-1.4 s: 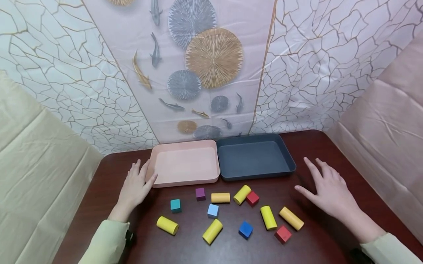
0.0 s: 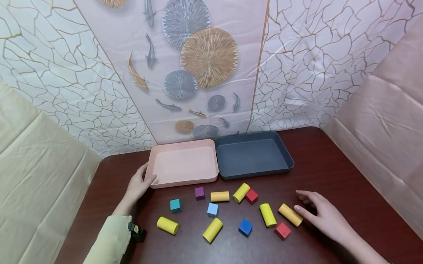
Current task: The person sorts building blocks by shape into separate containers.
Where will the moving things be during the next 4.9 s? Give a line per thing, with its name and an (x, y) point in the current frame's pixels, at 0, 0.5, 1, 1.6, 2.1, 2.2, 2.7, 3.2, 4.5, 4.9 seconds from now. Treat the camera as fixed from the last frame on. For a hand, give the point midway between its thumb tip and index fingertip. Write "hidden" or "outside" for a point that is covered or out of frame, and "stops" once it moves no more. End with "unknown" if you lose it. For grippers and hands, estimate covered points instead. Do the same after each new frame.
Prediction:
orange cylinder block: (290, 215) (290, 215) (290, 215) (291, 211) (286, 199) (283, 197) (268, 180) (253, 167) (217, 146) (210, 146)
right hand: (297, 199) (294, 208) (293, 215) (294, 211) (288, 200) (286, 198) (271, 182) (258, 166) (222, 146) (216, 146)

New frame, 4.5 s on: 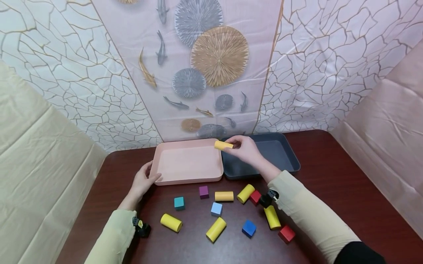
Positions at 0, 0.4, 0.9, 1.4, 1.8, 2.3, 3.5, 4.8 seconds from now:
orange cylinder block: (223, 146) (216, 146) (211, 146) (210, 150) (209, 153) stops
right hand: (229, 146) (222, 145) (215, 145) (214, 148) (211, 149) (210, 150) (210, 149) (219, 149)

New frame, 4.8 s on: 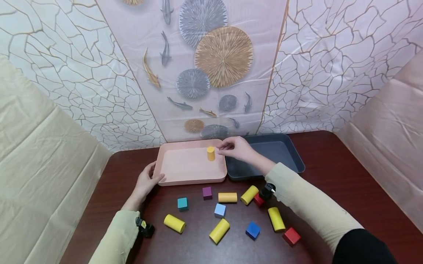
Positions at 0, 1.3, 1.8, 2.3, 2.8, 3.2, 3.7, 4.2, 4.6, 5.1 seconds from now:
right hand: (222, 150) (248, 164) (262, 170) (272, 179) (276, 186) (277, 192) (276, 199) (276, 206) stops

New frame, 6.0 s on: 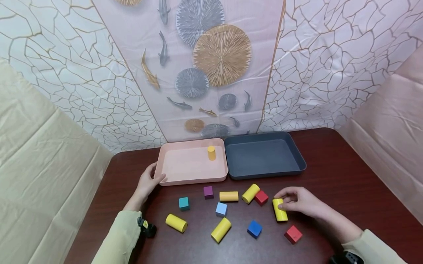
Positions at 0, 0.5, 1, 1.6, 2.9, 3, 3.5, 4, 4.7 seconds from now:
yellow cylinder block: (280, 210) (279, 208) (277, 202) (269, 194) (244, 168) (242, 167) (235, 157) (229, 152) (223, 150)
right hand: (280, 202) (278, 199) (275, 195) (270, 186) (247, 162) (245, 160) (239, 152) (232, 147) (227, 145)

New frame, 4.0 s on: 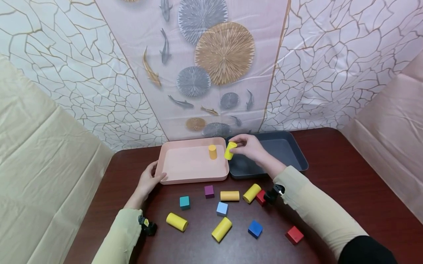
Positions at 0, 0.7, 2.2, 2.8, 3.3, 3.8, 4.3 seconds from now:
yellow cylinder block: (231, 151) (225, 149) (221, 151) stops
right hand: (234, 146) (228, 145) (223, 148) (224, 148) (225, 148) (228, 148) (233, 149)

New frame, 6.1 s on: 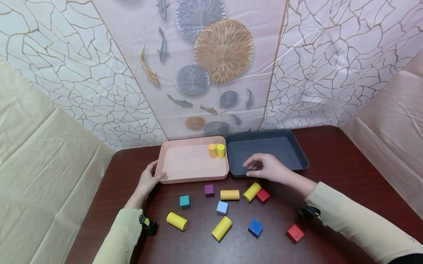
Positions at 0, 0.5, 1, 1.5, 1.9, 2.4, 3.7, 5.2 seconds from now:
yellow cylinder block: (252, 192) (252, 192) (252, 192) (252, 192) (252, 192) (252, 192) (249, 191) (249, 178)
right hand: (250, 170) (253, 176) (255, 179) (256, 183) (257, 184) (256, 184) (255, 185) (255, 173)

